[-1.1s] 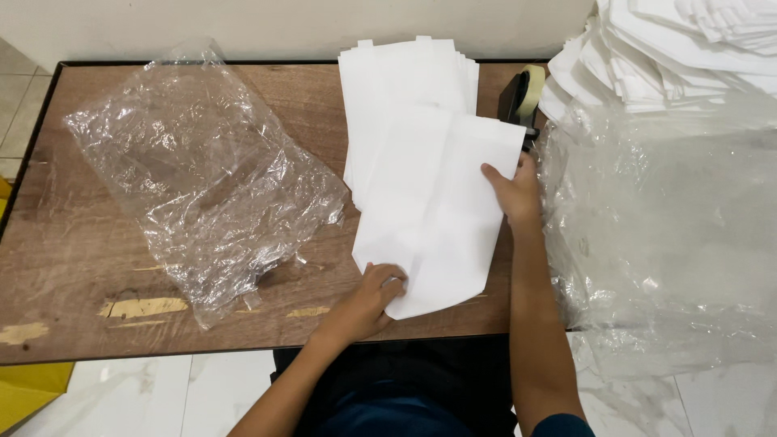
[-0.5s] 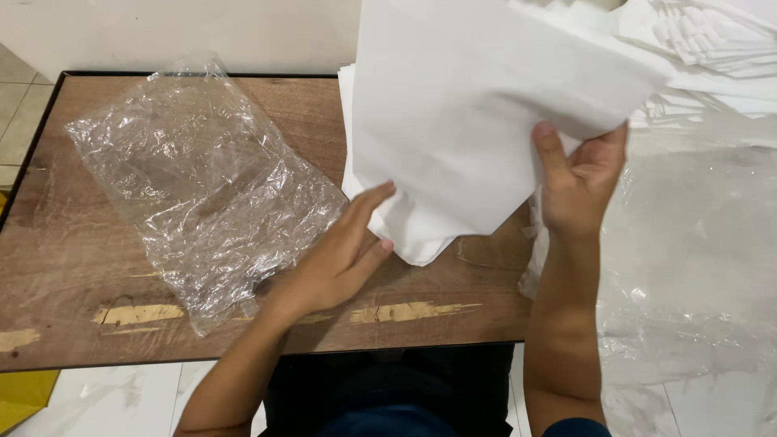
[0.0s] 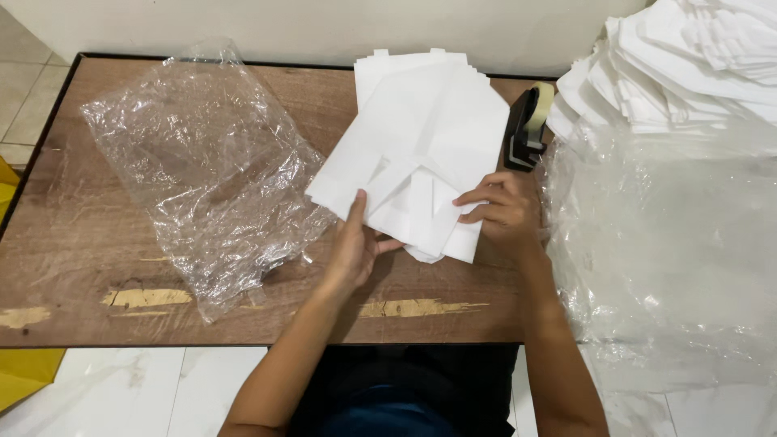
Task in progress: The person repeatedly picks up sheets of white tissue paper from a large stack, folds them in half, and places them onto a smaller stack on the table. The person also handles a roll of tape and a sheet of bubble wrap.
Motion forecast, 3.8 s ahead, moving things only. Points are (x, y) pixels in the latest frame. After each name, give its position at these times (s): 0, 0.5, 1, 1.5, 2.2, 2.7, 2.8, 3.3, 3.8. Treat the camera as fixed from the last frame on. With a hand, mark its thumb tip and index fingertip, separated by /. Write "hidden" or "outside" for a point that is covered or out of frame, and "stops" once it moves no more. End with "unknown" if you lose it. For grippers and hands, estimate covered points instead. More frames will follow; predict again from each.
small bunch of white folded bags: (413, 160) (417, 175) (420, 174) (421, 174) (350, 198) (340, 212) (344, 215) (346, 200) (434, 193)
thick stack of white folded bags: (379, 73) (379, 73) (379, 73) (379, 73) (438, 149) (429, 143) (436, 142) (441, 130) (441, 130)
left hand: (350, 187)/(372, 195) (389, 233)/(389, 241) (386, 246)/(369, 228) (376, 221)/(387, 210) (324, 249)/(296, 201) (306, 259)/(279, 209) (307, 259)/(281, 209) (324, 245)/(296, 203) (352, 249)/(351, 205)
right hand: (460, 215)/(465, 222) (411, 249)/(403, 221) (423, 273)/(428, 205) (443, 251)/(432, 212) (460, 206)/(482, 222) (449, 191)/(480, 185) (460, 187)/(494, 169) (423, 261)/(429, 191) (483, 237)/(473, 231)

